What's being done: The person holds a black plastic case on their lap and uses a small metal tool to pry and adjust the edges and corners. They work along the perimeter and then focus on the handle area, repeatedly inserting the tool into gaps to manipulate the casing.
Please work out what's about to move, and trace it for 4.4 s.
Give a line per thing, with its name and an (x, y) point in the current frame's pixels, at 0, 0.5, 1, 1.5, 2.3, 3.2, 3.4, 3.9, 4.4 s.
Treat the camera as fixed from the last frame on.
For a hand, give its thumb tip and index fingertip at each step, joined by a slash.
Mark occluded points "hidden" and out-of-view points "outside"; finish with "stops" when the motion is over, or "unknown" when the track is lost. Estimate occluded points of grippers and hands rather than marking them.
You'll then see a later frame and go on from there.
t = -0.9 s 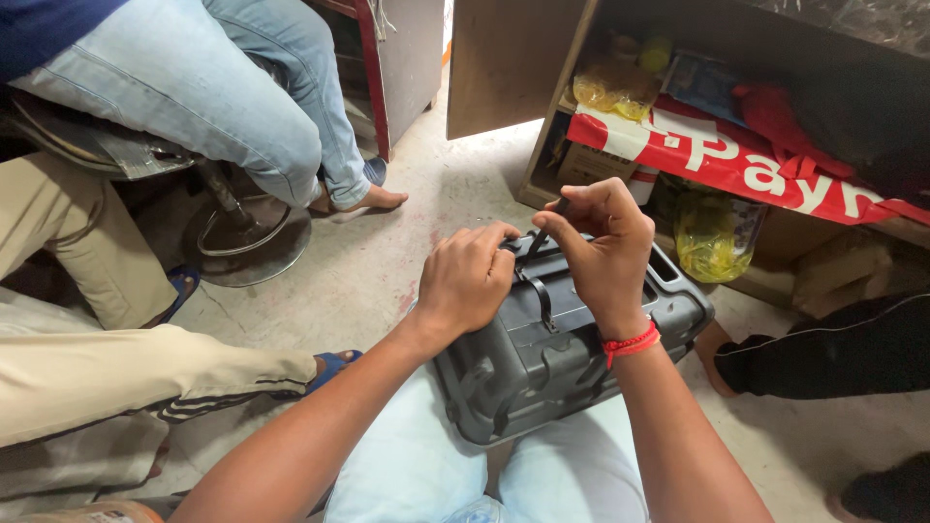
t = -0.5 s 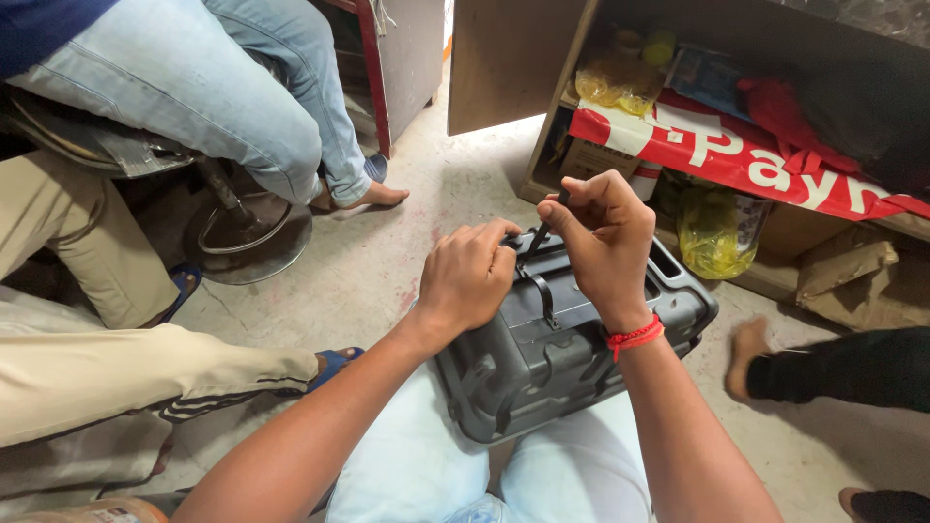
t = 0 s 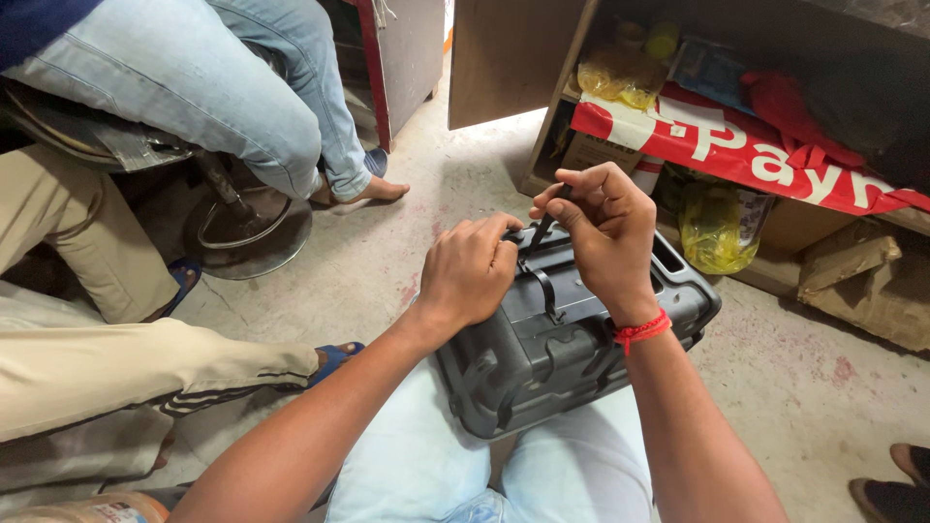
right hand: (552, 201)/(560, 183) (553, 199)/(570, 178) (545, 212)/(561, 184) (560, 206)/(576, 187) (561, 202)/(583, 198) (548, 210)/(572, 191) (558, 209)/(572, 190) (562, 209)/(570, 183) (562, 209)/(578, 183)

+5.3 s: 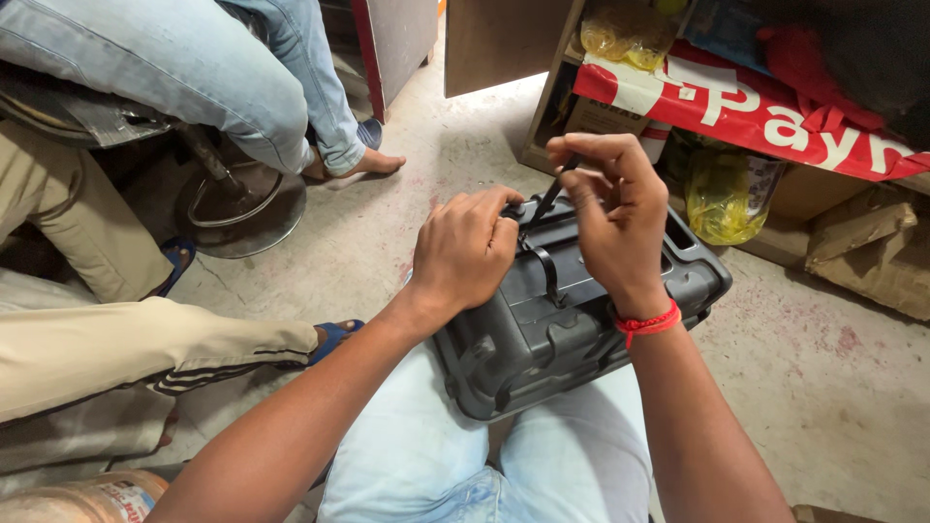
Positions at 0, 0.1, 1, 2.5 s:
left hand: (503, 220)/(516, 205) (502, 221)/(516, 205) (503, 220)/(517, 204) (515, 237)/(526, 219)

